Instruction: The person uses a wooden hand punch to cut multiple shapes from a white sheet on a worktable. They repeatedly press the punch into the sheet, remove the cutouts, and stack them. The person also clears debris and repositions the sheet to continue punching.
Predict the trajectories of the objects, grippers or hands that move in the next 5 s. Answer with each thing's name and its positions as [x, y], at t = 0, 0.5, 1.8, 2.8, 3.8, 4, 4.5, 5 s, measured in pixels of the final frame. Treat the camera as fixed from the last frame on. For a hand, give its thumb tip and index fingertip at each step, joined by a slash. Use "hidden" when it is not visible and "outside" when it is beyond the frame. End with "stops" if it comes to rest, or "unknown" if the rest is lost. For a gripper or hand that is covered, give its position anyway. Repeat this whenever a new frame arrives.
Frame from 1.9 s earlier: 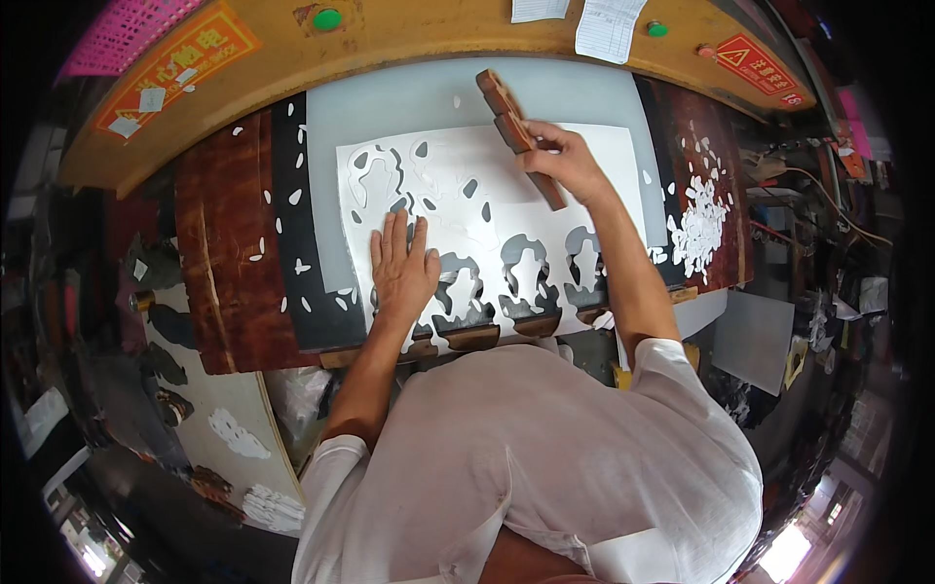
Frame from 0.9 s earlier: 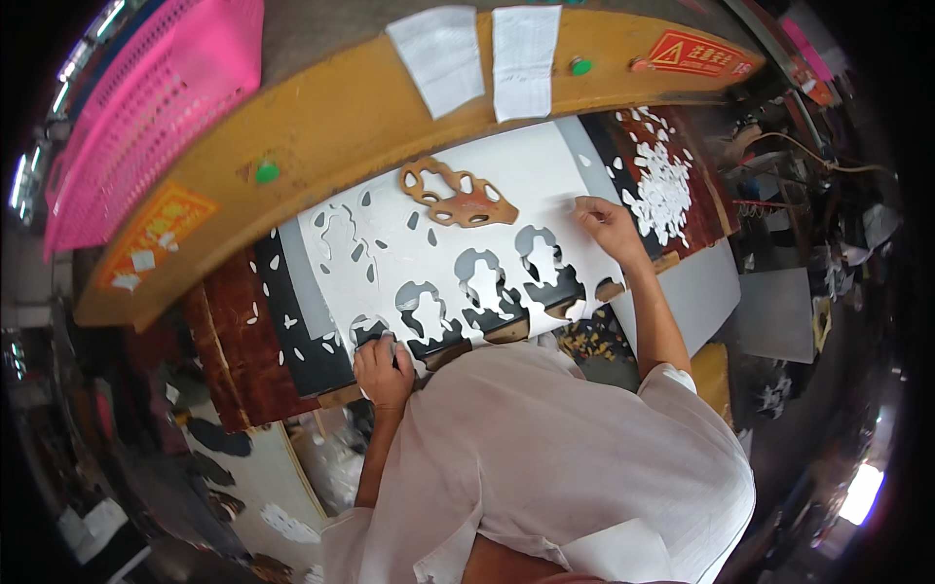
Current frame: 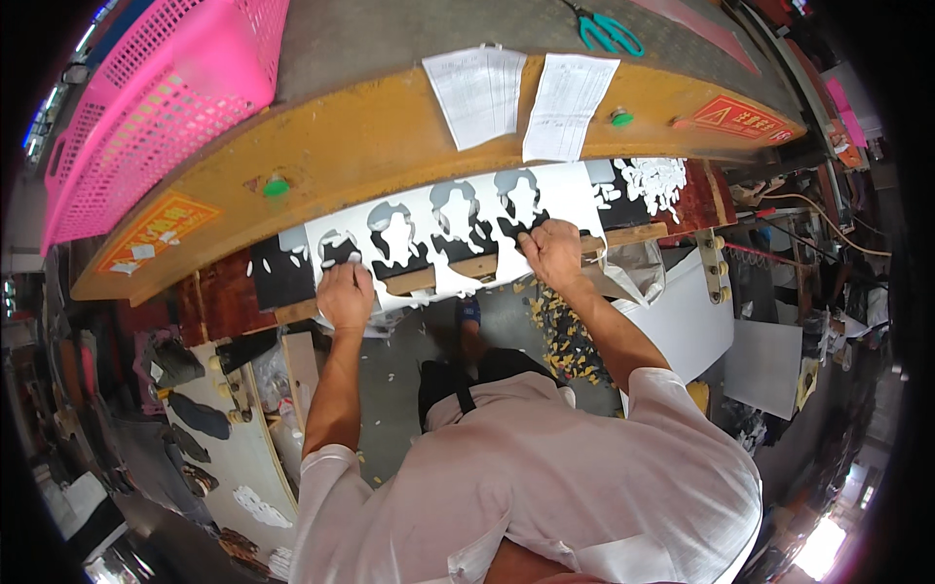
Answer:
wooden cutting die: [465, 171] [465, 171] [564, 257] hidden [554, 384] [615, 383] [699, 401] [662, 379]
large white punched sheet: [453, 219] [453, 219] [467, 297] [483, 335] [472, 381] [475, 373] [468, 363] [447, 373]
sliding worktable with grey cutting mat: [446, 234] [447, 265] [481, 307] [453, 423] [488, 409] stops
left hand: [359, 268]/[357, 272] [373, 328]/[373, 328] [477, 345]/[480, 338] [509, 436]/[501, 435] [542, 444]/[537, 448] [543, 445]/[537, 448] [536, 443]/[531, 448] [575, 447]/[571, 432]
right hand: [524, 238]/[534, 245] [548, 276]/[553, 265] [585, 289]/[595, 255] [581, 403]/[584, 399] [556, 433]/[557, 405] [617, 419]/[614, 385] [718, 420]/[703, 397] [655, 394]/[677, 356]

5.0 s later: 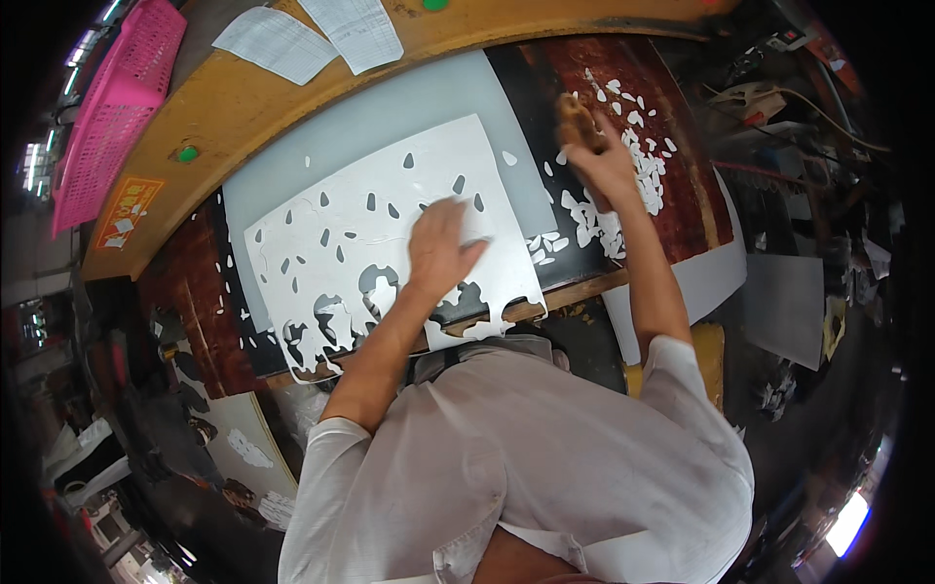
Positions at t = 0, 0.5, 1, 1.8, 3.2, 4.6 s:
wooden cutting die: [584, 143] [565, 140] stops
left hand: [480, 239]/[462, 205] [486, 246]/[462, 204] [471, 216]/[456, 190] [456, 237]/[448, 223] [408, 230]/[392, 224] [313, 230]/[307, 229]
right hand: [569, 147]/[595, 114] [517, 235]/[507, 239] [506, 221]/[504, 225] [490, 229]/[487, 224] [440, 226]/[435, 225] [444, 227]/[438, 222]

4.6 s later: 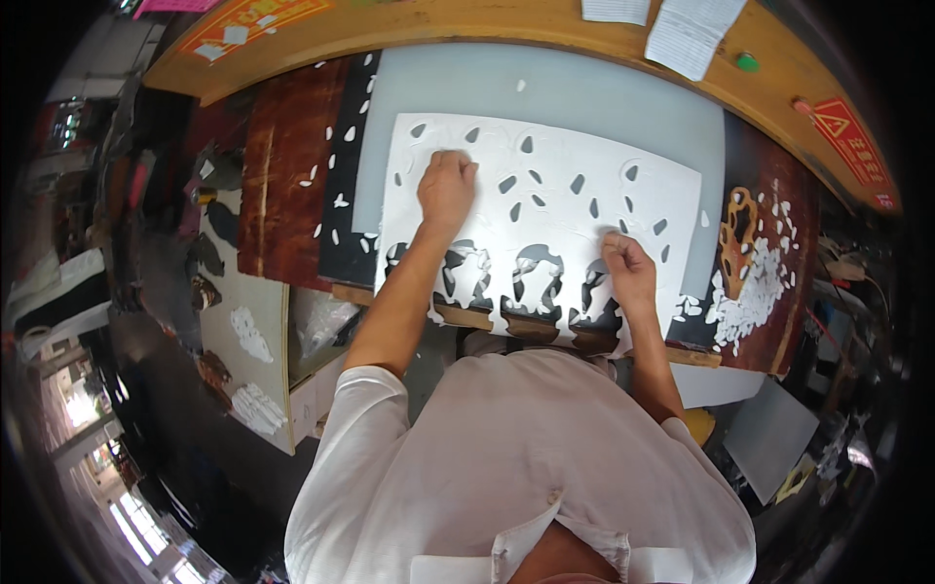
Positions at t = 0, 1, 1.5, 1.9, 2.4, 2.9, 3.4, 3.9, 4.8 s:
large white punched sheet: [538, 219] [530, 222] [536, 219] [556, 213] [561, 211] [549, 210] [538, 222] stops
left hand: [471, 167]/[464, 162] [416, 160]/[411, 153] [502, 232]/[491, 219] [489, 215]/[481, 206] [472, 207]/[465, 202] [475, 216]/[463, 209] [482, 217]/[476, 209] [488, 222]/[472, 205] [483, 218]/[477, 214]
right hand: [608, 247]/[604, 238] [619, 240]/[619, 231] [614, 237]/[614, 230] [600, 234]/[600, 223] [589, 235]/[587, 225] [591, 233]/[588, 225] [606, 237]/[603, 229] stops

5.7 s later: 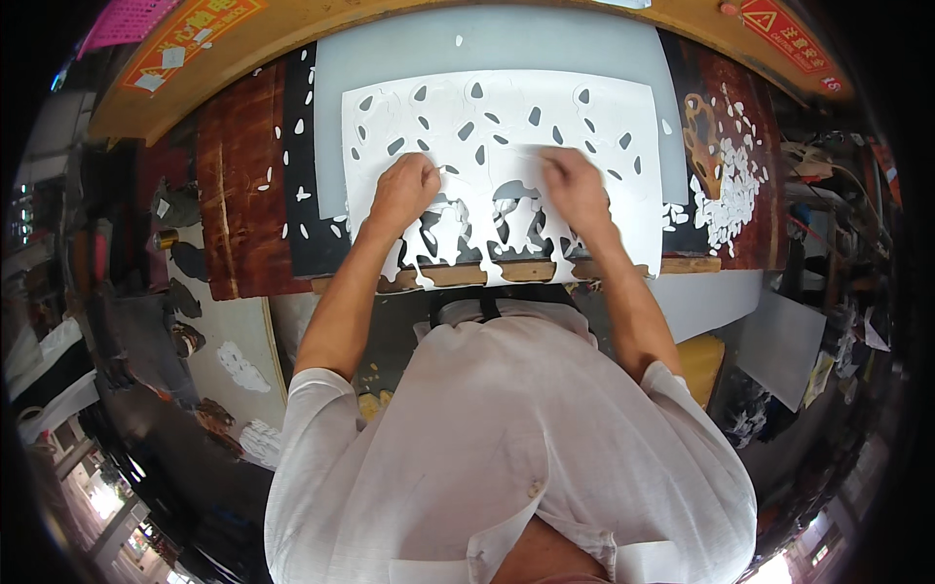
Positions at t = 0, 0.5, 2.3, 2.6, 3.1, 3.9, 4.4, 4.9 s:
large white punched sheet: [501, 168] [501, 161] [481, 162] [472, 159] [486, 161] stops
left hand: [434, 173]/[426, 174] [461, 187]/[453, 180] [342, 104]/[347, 118] [355, 190]/[345, 180] [362, 166]/[358, 174] [369, 153]/[364, 168] [374, 161]/[381, 169] [379, 166]/[382, 167]
right hand: [544, 164]/[539, 148] [473, 179]/[451, 171] [464, 176]/[461, 169] [431, 175]/[418, 161] [399, 189]/[382, 178] [399, 183]/[386, 167] [394, 188]/[382, 174] [397, 199]/[394, 199]

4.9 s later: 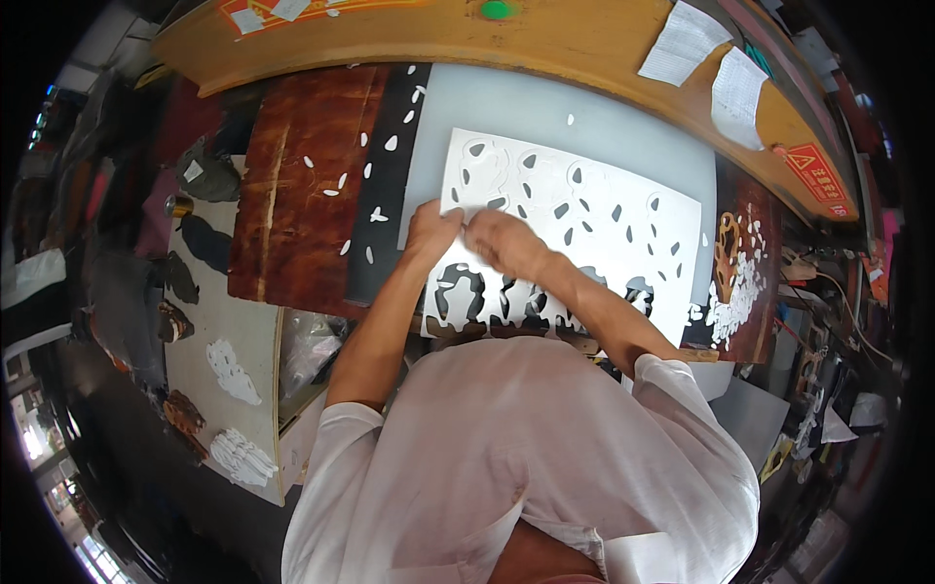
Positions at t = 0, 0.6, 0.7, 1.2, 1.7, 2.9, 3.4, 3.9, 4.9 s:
large white punched sheet: [567, 241] [565, 241] [566, 241] [563, 241] [560, 258] [562, 261] [577, 265] [580, 263] [562, 258]
white openwork cutout: hidden hidden hidden hidden hidden hidden hidden [661, 290] [592, 182]
left hand: [456, 211]/[454, 211] [558, 247]/[561, 235] [585, 255]/[587, 243] [591, 253]/[581, 245] [590, 259]/[592, 251] [516, 288]/[513, 288] [661, 333]/[673, 304] [659, 335]/[670, 293] [568, 137]/[567, 152]
right hand: [480, 252]/[478, 251] [621, 271]/[617, 266] [624, 261]/[617, 261] [628, 282]/[621, 280] [608, 292]/[605, 307] [600, 313]/[589, 319] [674, 323]/[660, 321] [678, 323]/[665, 307] [682, 263]/[680, 242]

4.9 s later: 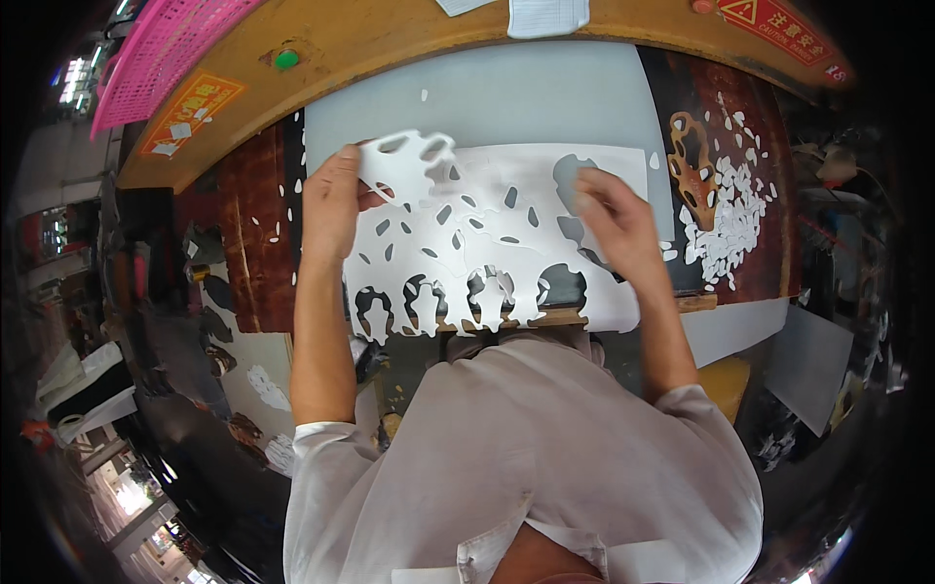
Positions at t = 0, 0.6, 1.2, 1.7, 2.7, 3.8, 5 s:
white openwork cutout: [408, 165] [354, 228] [290, 270] [217, 288] [251, 287] stops
white openwork cutout: hidden hidden hidden hidden hidden [520, 227] [455, 204]
left hand: [349, 145]/[378, 148] [278, 197]/[311, 197] [252, 275]/[265, 274] [225, 334]/[217, 321] [379, 272]/[369, 251] [484, 220]/[484, 210] [469, 271]/[469, 251]
right hand: [584, 201]/[584, 175] [426, 245]/[401, 222] [340, 258]/[350, 257] [254, 248]/[233, 245] [502, 279]/[501, 269] [564, 257]/[546, 264] [484, 274]/[484, 285]

